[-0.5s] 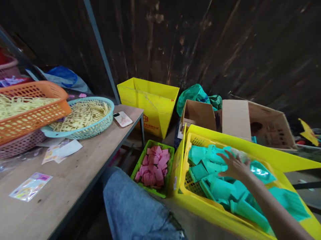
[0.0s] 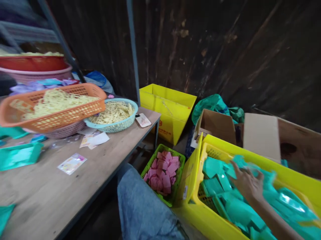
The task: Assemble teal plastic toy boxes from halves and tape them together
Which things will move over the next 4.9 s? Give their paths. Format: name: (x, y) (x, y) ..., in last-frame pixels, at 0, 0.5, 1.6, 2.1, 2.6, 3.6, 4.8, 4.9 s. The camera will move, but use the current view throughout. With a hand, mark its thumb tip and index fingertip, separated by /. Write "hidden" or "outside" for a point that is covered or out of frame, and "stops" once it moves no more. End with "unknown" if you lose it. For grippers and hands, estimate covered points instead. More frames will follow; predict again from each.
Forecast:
teal toy box half with molded interior: hidden (28, 213) (55, 202) (52, 208) (57, 204) (54, 224) (55, 234) (52, 239)
teal toy box half, plain shell: (248, 172) hidden (63, 180) (43, 199) (62, 193) (11, 228) (19, 234) (17, 239)
pair of teal plastic box shells: (261, 179) hidden (66, 146) stops

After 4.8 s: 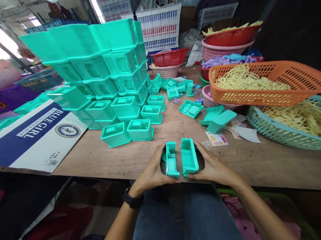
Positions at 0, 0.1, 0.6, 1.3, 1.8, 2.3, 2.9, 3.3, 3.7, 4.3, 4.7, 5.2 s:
teal toy box half, plain shell: (189, 157) (189, 159) (184, 160) (184, 160) (185, 161) (182, 163) (180, 165) (181, 173) (182, 174) (181, 175) (180, 174) (179, 174)
left hand: (182, 184)/(169, 142) (181, 182)/(168, 142) (181, 179)/(169, 143) (185, 181)/(168, 144) (184, 181)/(170, 144) (190, 187)/(165, 146) (191, 179)/(163, 156) (178, 190)/(164, 158) (177, 195)/(167, 159) (178, 192)/(167, 159) (179, 189)/(166, 160) (180, 190)/(167, 159)
right hand: (186, 175)/(186, 137) (185, 178)/(187, 140) (182, 184)/(184, 140) (184, 186)/(187, 138) (183, 186)/(184, 141) (181, 183)/(185, 143) (185, 178)/(186, 146) (194, 159)/(182, 140) (178, 151)/(171, 146) (177, 153)/(170, 149) (181, 149)/(172, 150) (186, 149)/(175, 150)

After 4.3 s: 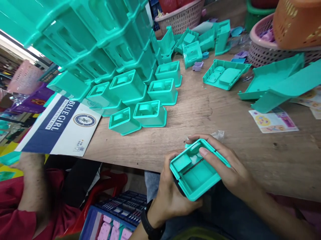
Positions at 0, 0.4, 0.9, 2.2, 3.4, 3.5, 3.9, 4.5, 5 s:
teal toy box half with molded interior: (192, 162) (190, 160) (191, 161) (213, 155) (194, 168) (199, 167) (202, 169) (202, 162) (206, 158)
teal toy box half, plain shell: (205, 177) (203, 176) (201, 176) (221, 174) (202, 189) (209, 189) (208, 189) (212, 184) (216, 179)
left hand: (200, 193)/(184, 155) (202, 190)/(183, 155) (202, 191)/(185, 154) (226, 205)/(194, 151) (221, 192)/(197, 156) (223, 194)/(199, 154) (219, 188)/(205, 156) (214, 182)/(198, 159) (209, 178)/(200, 161)
right hand: (198, 147)/(189, 140) (206, 142)/(192, 141) (215, 144)/(195, 142) (238, 149)/(217, 133) (206, 170)/(189, 154) (210, 173)/(189, 153) (210, 166)/(196, 159) (206, 191)/(204, 176) (207, 183)/(199, 175)

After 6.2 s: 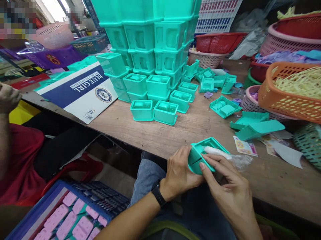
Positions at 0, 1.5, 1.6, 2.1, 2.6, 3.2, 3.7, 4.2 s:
teal toy box half with molded interior: (204, 149) (205, 158) (205, 159) (207, 160) (205, 159) (211, 157) (198, 160) (214, 160)
teal toy box half, plain shell: (207, 163) (210, 171) (210, 172) (211, 172) (206, 174) (213, 172) (199, 173) (216, 176)
left hand: (204, 168)/(197, 152) (204, 181)/(196, 153) (204, 182)/(197, 153) (210, 182)/(200, 152) (206, 186)/(198, 151) (203, 171)/(200, 160) (207, 179)/(203, 153) (209, 183)/(204, 156)

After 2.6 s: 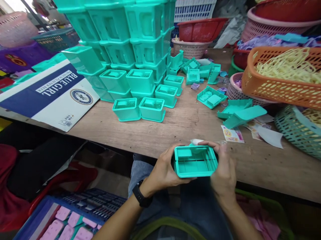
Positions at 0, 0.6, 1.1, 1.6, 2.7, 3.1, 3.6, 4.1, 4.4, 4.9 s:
teal toy box half with molded interior: (195, 154) (200, 151) (188, 156) (203, 154) (201, 153) (205, 147) (206, 148) (213, 153) (216, 159) (200, 153)
teal toy box half, plain shell: (197, 169) (203, 166) (190, 169) (206, 170) (206, 169) (210, 162) (210, 165) (211, 164) (210, 169) (203, 166)
left hand: (198, 181)/(187, 146) (193, 167)/(190, 155) (198, 173)/(193, 148) (200, 177)/(193, 151) (206, 177)/(191, 141) (207, 177)/(187, 145) (207, 175)/(201, 150) (210, 171)/(206, 147) (211, 182)/(208, 146) (196, 174)/(200, 144)
right hand: (224, 144)/(198, 145) (174, 154)/(178, 148) (196, 149)/(184, 146) (251, 151)/(221, 136) (240, 145)/(205, 138) (244, 140)/(210, 129) (224, 150)/(200, 133) (227, 147)/(199, 142) (235, 151)/(207, 141) (237, 145)/(211, 136)

